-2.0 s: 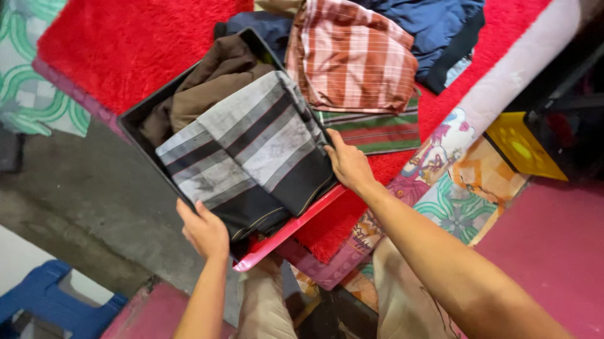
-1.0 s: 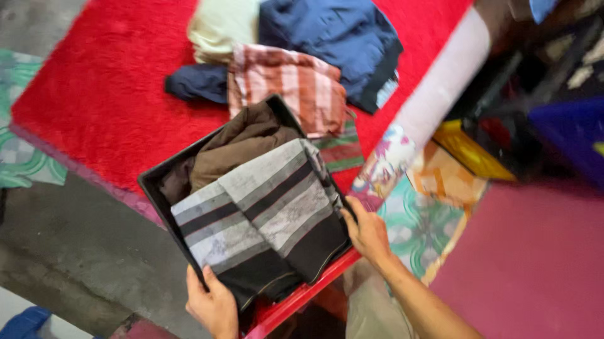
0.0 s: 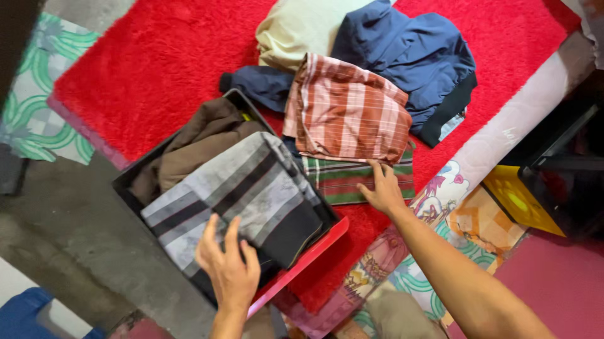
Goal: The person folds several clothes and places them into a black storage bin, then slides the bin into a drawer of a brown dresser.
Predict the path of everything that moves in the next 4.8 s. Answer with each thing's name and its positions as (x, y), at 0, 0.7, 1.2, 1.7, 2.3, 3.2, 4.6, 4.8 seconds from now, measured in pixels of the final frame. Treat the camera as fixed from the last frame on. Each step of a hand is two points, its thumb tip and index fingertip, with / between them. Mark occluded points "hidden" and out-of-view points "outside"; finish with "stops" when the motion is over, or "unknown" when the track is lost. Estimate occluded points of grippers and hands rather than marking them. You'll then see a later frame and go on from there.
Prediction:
green and red striped sarong: (357, 179) (350, 161) (456, 173) (473, 226) (522, 279) outside (547, 273) hidden
orange and white plaid cloth: (347, 110) (347, 110) (448, 120) (457, 147) stops
left hand: (245, 242)/(235, 218) (356, 213)/(358, 187) (460, 200)/(476, 167) (523, 181)/(534, 142) outside outside unknown
right hand: (358, 185)/(370, 157) (389, 162)/(394, 159) (491, 181)/(489, 175) (509, 201)/(510, 173) (567, 297)/outside outside (517, 230)/(508, 222) (572, 266)/(588, 218)

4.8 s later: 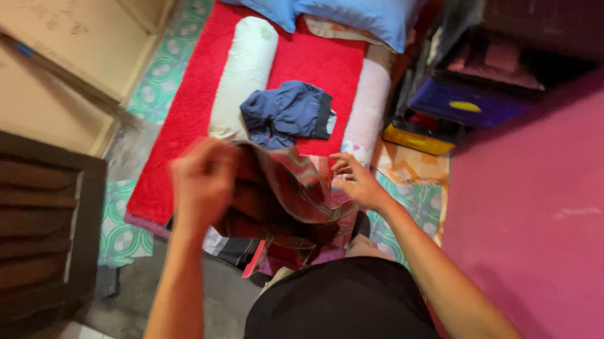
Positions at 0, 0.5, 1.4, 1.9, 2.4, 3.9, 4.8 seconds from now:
green and red striped sarong: (278, 198) (272, 197) (270, 207) (348, 189) (369, 130) (340, 124) (372, 173)
left hand: (230, 148)/(230, 153) (181, 140)/(186, 141) (215, 160)/(227, 153) (378, 171)/(374, 127) (384, 57)/(384, 50) (354, 60)/(360, 62) (431, 222)/(433, 221)
right hand: (335, 183)/(333, 161) (361, 177)/(351, 167) (334, 204)/(330, 197) (391, 141)/(390, 135) (390, 142)/(385, 124) (384, 75)/(371, 75) (373, 70)/(368, 77)

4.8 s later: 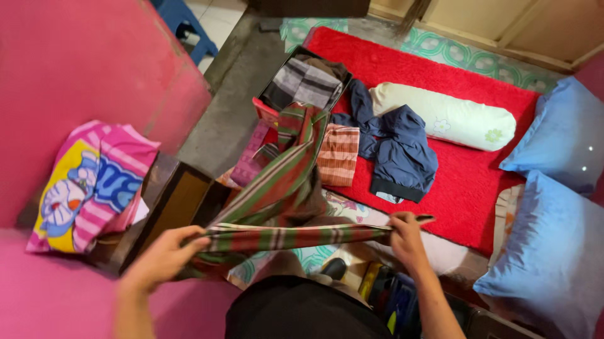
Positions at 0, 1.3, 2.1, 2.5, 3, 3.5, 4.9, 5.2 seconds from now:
green and red striped sarong: (278, 202) (210, 155) (226, 167) (234, 167) (233, 160) (229, 163) (205, 158) (185, 149)
left hand: (210, 241)/(213, 246) (215, 135)/(200, 102) (221, 139)/(223, 128) (231, 150)/(241, 158) (222, 155)/(210, 117) (234, 143)/(233, 130) (152, 110)/(146, 108) (86, 84)/(79, 77)
right hand: (399, 230)/(392, 223) (239, 142)/(245, 151) (245, 157)/(246, 146) (267, 154)/(270, 147) (288, 154)/(294, 149) (269, 148)/(269, 137) (242, 128)/(251, 118) (226, 110)/(231, 104)

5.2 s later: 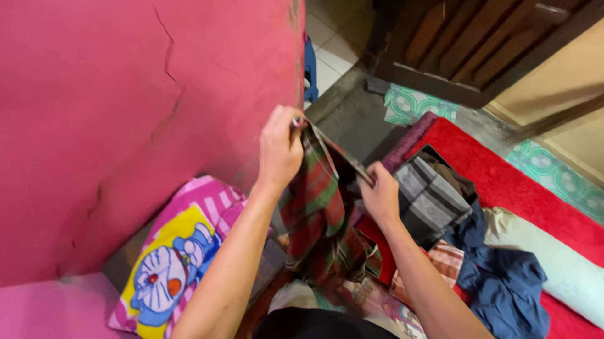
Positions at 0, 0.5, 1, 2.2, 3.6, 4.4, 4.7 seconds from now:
green and red striped sarong: (323, 207) (293, 144) (338, 194) (350, 223) (386, 240) (349, 231) (359, 191)
left hand: (295, 128)/(298, 122) (199, 108)/(200, 112) (278, 213)/(279, 209) (341, 290)/(338, 280) (363, 314)/(369, 308) (314, 249)/(317, 241) (301, 260)/(310, 256)
right hand: (358, 178)/(366, 176) (377, 94)/(384, 85) (433, 212)/(437, 209) (455, 235)/(465, 230) (491, 237)/(497, 234) (405, 218)/(400, 219) (453, 166)/(458, 163)

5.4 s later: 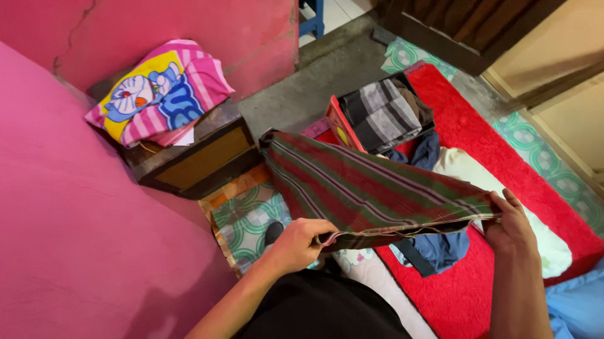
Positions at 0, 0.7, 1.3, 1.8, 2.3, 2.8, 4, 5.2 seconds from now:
green and red striped sarong: (363, 193) (306, 174) (241, 51) (276, 6) (333, 86) (363, 84) (333, 83) (332, 114)
left hand: (331, 242)/(338, 234) (240, 160)/(242, 154) outside (164, 22)/(173, 10) (255, 109)/(261, 105) (294, 86)/(306, 82) (348, 108)/(355, 100) (319, 137)/(332, 138)
right hand: (497, 195)/(504, 189) (399, 172)/(388, 167) outside outside (436, 87)/(435, 85) (423, 96)/(425, 86) (360, 116)/(368, 106) (374, 174)/(376, 164)

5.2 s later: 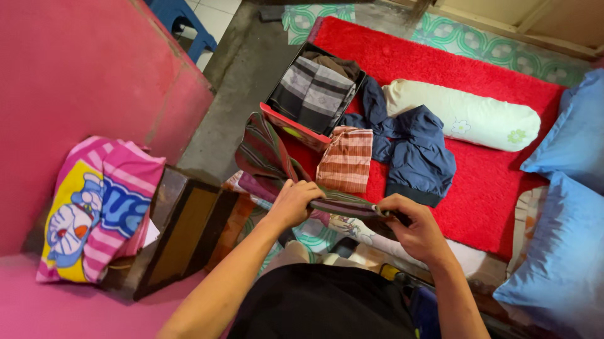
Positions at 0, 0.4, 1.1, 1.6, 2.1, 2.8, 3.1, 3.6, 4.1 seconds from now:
green and red striped sarong: (307, 184) (328, 197) (310, 218) (346, 235) (277, 206) (326, 206) (326, 217) (336, 209) (319, 207)
left hand: (310, 207)/(323, 199) (340, 213)/(354, 203) (293, 225)/(303, 221) (289, 204)/(297, 196) (318, 227)/(322, 224) (260, 210)/(268, 198) (256, 211)/(267, 193) (254, 184)/(267, 175) (282, 185)/(292, 178)
right hand: (386, 220)/(382, 212) (416, 224)/(422, 178) (382, 243)/(374, 232) (460, 276)/(458, 263) (323, 233)/(325, 217) (388, 222)/(387, 213) (416, 246)/(414, 235) (423, 229)/(423, 221) (359, 243)/(363, 218)

